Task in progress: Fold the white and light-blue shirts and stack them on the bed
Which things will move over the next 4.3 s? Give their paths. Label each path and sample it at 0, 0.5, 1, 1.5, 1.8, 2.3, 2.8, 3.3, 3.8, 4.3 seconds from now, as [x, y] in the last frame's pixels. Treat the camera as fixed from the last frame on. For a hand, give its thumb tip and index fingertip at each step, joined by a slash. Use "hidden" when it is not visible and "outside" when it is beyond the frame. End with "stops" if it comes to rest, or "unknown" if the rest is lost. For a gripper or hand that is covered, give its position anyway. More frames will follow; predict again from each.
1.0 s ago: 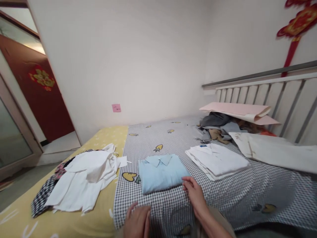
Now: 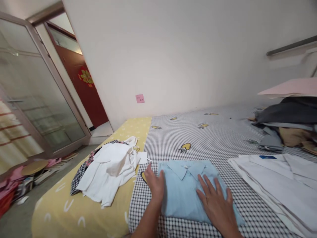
left hand: [159, 171]/[152, 164] [160, 167]/[161, 173] unknown
right hand: [198, 190]/[199, 176] [197, 189]/[198, 177] [198, 189]/[199, 178] [197, 187]/[198, 177] [198, 187]/[197, 177] [203, 177]/[206, 169] [215, 177]/[212, 170] [241, 198]/[237, 199] [219, 185]/[224, 186] [214, 188]/[212, 181]

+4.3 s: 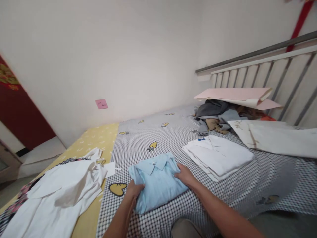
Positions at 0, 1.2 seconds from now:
light-blue collared shirt: [158, 181] [211, 151]
right hand: [174, 175]/[172, 171] [236, 141]/[238, 133]

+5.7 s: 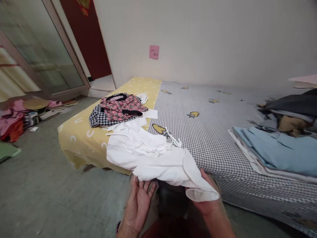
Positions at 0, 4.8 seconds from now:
white short-sleeved blouse: [158, 161] [197, 64]
right hand: [197, 168]/[193, 168] outside/[291, 40]

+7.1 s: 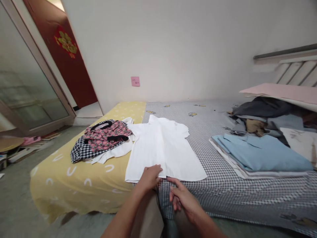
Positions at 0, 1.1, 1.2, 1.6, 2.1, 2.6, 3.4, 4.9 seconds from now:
white short-sleeved blouse: [163, 149] [160, 139] [160, 139] [160, 143] [161, 148] stops
left hand: [158, 180]/[163, 171] [154, 144]/[157, 147] [154, 145]/[157, 146] [155, 149]/[158, 150] [159, 169]/[160, 171] [157, 162]/[159, 154] [153, 168]/[156, 160] [165, 154]/[167, 146]
right hand: [168, 186]/[166, 180] [178, 152]/[175, 154] [178, 152]/[175, 160] [172, 180]/[163, 165] [173, 176]/[174, 185] [196, 165]/[194, 157] [168, 158]/[168, 151] [168, 135]/[164, 131]

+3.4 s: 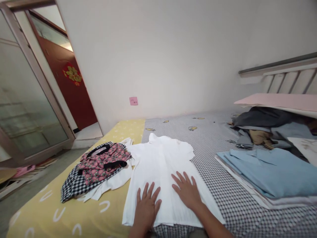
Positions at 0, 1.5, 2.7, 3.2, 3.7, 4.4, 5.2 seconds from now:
left hand: [157, 199]/[160, 188] [170, 178]/[170, 168] [173, 179]/[170, 170] [144, 197]/[142, 185] [146, 207]/[141, 189] [129, 222]/[140, 198] [107, 220]/[121, 201]
right hand: [174, 185]/[173, 175] [170, 155]/[166, 151] [190, 192]/[189, 180] [191, 190]/[190, 179] [189, 221]/[178, 206] [181, 217]/[177, 218] [158, 189]/[155, 179]

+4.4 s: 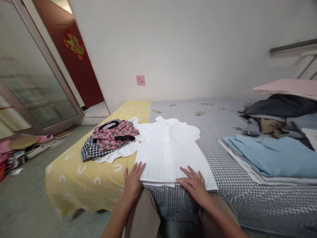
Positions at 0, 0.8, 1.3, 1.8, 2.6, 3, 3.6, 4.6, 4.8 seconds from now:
white short-sleeved blouse: [171, 151] [171, 151] [171, 151] [171, 151] [169, 148] [167, 148] [175, 147] [179, 151] [179, 151]
left hand: [137, 179]/[146, 164] [120, 176]/[130, 166] [154, 143]/[152, 137] [151, 153]/[150, 146] [141, 145]/[140, 143] [144, 135]/[144, 135] [164, 143]/[164, 133] [149, 168]/[151, 169] [165, 179]/[168, 182]
right hand: [180, 181]/[176, 181] [161, 160]/[159, 153] [162, 160]/[159, 153] [162, 160]/[159, 153] [162, 160]/[159, 152] [161, 160]/[159, 153] [161, 159]/[159, 151] [165, 173]/[161, 163] [170, 174]/[164, 164]

